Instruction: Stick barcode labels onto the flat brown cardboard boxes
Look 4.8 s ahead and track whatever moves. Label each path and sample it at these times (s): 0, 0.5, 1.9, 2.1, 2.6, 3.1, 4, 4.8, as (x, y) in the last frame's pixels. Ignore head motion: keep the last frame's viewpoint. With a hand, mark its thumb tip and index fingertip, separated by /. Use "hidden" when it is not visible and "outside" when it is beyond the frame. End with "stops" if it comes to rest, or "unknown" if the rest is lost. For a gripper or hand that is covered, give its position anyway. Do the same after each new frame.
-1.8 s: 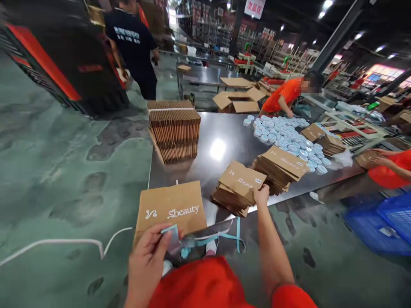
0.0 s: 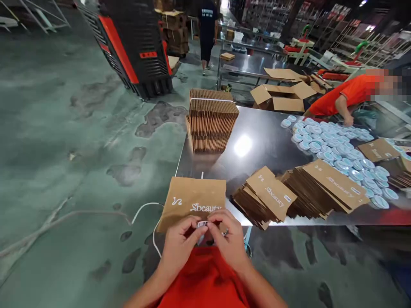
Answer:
blue backing strip of barcode labels: (201, 228) (203, 225) (180, 226) (189, 226) (203, 227) (200, 228) (201, 226) (182, 222)
flat brown Sbeauty box: (194, 204) (194, 204) (197, 203) (260, 182) (269, 192) stops
white barcode label: (202, 224) (218, 195) (226, 194) (288, 190) (285, 199) stops
white barcode label: hidden hidden hidden hidden hidden (201, 221) (216, 195) (220, 198)
left hand: (205, 226)/(200, 238) (204, 221)/(208, 221) (178, 219)/(178, 219) (189, 223)/(193, 217) (203, 224)/(211, 218) (201, 224)/(197, 236) (202, 218)/(198, 229) (182, 212)/(181, 221)
right hand: (211, 222)/(208, 225) (223, 192)/(223, 197) (223, 204)/(232, 190) (278, 195)/(287, 192) (224, 217)/(221, 210) (208, 222)/(206, 226) (221, 194)/(222, 201) (220, 203)/(226, 194)

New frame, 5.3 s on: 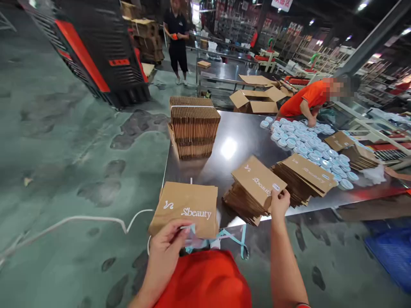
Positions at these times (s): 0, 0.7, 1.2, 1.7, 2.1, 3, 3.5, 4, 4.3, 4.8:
flat brown Sbeauty box: (186, 210) (186, 210) (186, 210) (186, 210) (186, 210) (257, 178) (257, 185) stops
white barcode label: hidden (191, 228) (210, 201) (208, 199) (208, 200) (277, 184) (272, 190) stops
white barcode label: hidden hidden hidden hidden hidden hidden (186, 224) (188, 227) (208, 199) (206, 199)
left hand: (186, 229)/(188, 226) (192, 228)/(194, 231) (194, 227)/(194, 230) (192, 224)/(194, 223) (193, 224)/(194, 227) (184, 223)/(184, 220) (193, 223)/(195, 215) (192, 230)/(191, 238) (193, 225)/(194, 227) (191, 223)/(192, 224)
right hand: (272, 189)/(280, 188) (198, 227)/(197, 229) (213, 202)/(213, 207) (212, 197)/(214, 203) (208, 198)/(216, 200) (272, 187)/(277, 187) (211, 214)/(208, 211) (195, 226)/(193, 230) (212, 199)/(212, 202) (211, 197)/(211, 201)

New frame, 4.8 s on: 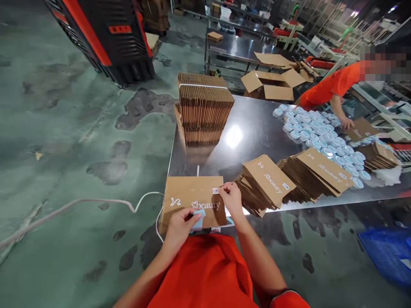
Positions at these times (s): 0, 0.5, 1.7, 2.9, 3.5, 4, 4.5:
blue backing strip of barcode labels: (198, 218) (200, 221) (204, 221) (196, 222) (197, 222) (180, 221) (195, 223)
flat brown Sbeauty box: hidden hidden (194, 202) (194, 202) (194, 202) (197, 199) (273, 176)
white barcode label: (216, 191) (217, 192) (287, 184) (287, 184) (287, 184) (287, 184) hidden
white barcode label: hidden hidden hidden (217, 191) (216, 191) (220, 188) (292, 179)
left hand: (200, 214)/(201, 214) (202, 216)/(202, 216) (205, 216)/(212, 211) (200, 215)/(200, 214) (200, 216)/(200, 215) (180, 212)/(180, 213) (200, 216)/(203, 212)
right hand: (220, 188)/(221, 193) (218, 189)/(226, 189) (239, 199)/(239, 192) (221, 188)/(221, 193) (221, 187)/(226, 186) (217, 199)/(225, 187) (278, 189)/(288, 187)

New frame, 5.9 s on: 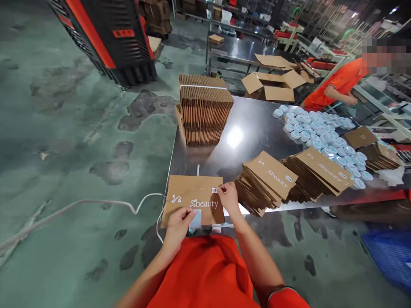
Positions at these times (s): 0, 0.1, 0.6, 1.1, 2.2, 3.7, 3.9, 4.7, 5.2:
blue backing strip of barcode labels: (195, 219) (195, 219) (196, 220) (180, 218) (203, 221) hidden (177, 218) (200, 223) (196, 222)
flat brown Sbeauty box: (193, 200) (193, 200) (193, 200) (204, 196) (274, 174) (274, 174) (274, 174) hidden hidden
flat brown Sbeauty box: hidden hidden hidden hidden (199, 199) (201, 203) (223, 187) (274, 176) (274, 176)
white barcode label: (215, 190) (214, 190) (216, 190) (230, 183) (290, 178) (290, 178) (290, 178) hidden hidden
white barcode label: hidden hidden hidden hidden (203, 212) (221, 194) (247, 183) (292, 180) (292, 180)
white barcode label: hidden hidden hidden hidden hidden hidden hidden (201, 217) (216, 191)
left hand: (198, 209)/(197, 215) (198, 209)/(197, 215) (197, 212)/(196, 218) (180, 210)/(181, 209) (204, 216)/(204, 224) unknown
right hand: (219, 188)/(218, 193) (219, 188)/(218, 193) (221, 187)/(225, 184) (231, 191)/(240, 179) (211, 210)/(210, 212) (223, 195)/(225, 192) (256, 184)/(256, 180) (204, 217)/(204, 218) (220, 189)/(220, 194)

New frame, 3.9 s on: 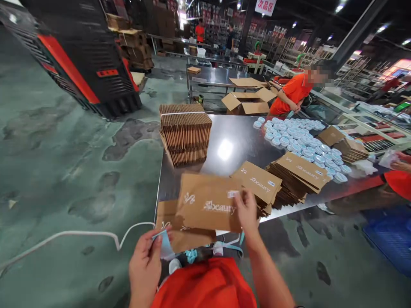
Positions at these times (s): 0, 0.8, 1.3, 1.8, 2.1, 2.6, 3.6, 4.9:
blue backing strip of barcode labels: (164, 244) (188, 244) (186, 245) (186, 244) (187, 243) (174, 244) (184, 244) (186, 240)
flat brown Sbeauty box: (211, 203) (258, 182) (258, 182) (258, 182) (258, 182) (258, 182) hidden hidden
flat brown Sbeauty box: (182, 231) (182, 231) (182, 231) (182, 231) (182, 231) (185, 223) (262, 183) (262, 183)
white barcode label: (232, 194) (275, 184) (275, 184) (275, 184) (275, 184) (275, 184) hidden hidden
white barcode label: hidden (189, 238) (206, 208) (205, 208) (207, 208) (206, 207) (278, 186) (278, 186)
white barcode label: hidden hidden hidden hidden hidden hidden (179, 239) (203, 209)
left hand: (166, 235)/(165, 231) (190, 238)/(189, 227) (190, 235)/(187, 234) (189, 236)/(187, 233) (191, 236)/(187, 230) (174, 233)/(166, 221) (186, 238)/(190, 229) (189, 232)/(186, 233)
right hand: (240, 194)/(241, 190) (191, 237)/(191, 238) (209, 205)/(210, 211) (207, 206)/(208, 210) (207, 205)/(212, 203) (208, 212)/(210, 206) (201, 225)/(199, 222) (208, 206)/(206, 210)

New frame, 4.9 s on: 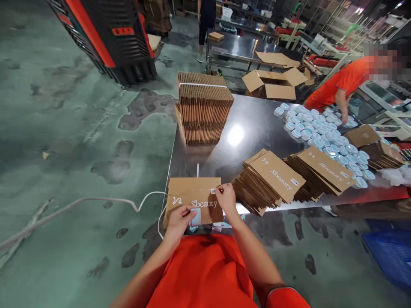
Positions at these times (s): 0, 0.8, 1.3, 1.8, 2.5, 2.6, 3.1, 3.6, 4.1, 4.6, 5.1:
blue backing strip of barcode labels: (195, 216) (196, 215) (178, 218) (192, 217) (197, 221) (198, 221) (201, 222) (195, 215) (194, 215) (193, 213) (185, 214)
flat brown Sbeauty box: (193, 200) (193, 200) (198, 198) (285, 171) stops
white barcode label: (213, 191) (217, 190) (218, 186) (300, 179) stops
white barcode label: hidden hidden hidden hidden (197, 214) (199, 213) (214, 196) (214, 190) (213, 189) (216, 188) (218, 186)
left hand: (199, 211)/(196, 210) (197, 210)/(196, 209) (178, 209)/(176, 208) (196, 216)/(200, 211) (198, 216)/(200, 221) (200, 216)/(201, 223) (202, 214)/(198, 225) (196, 207)/(194, 216) (197, 206)/(194, 216) (192, 202)/(191, 211) (183, 205)/(182, 208)
right hand: (218, 189)/(216, 192) (223, 187)/(224, 187) (221, 196)/(225, 184) (276, 189)/(282, 184) (203, 213)/(202, 215) (204, 213)/(203, 211) (217, 195)/(217, 198) (218, 188)/(218, 193) (213, 189)/(216, 192) (226, 187)/(228, 186) (219, 198)/(223, 186)

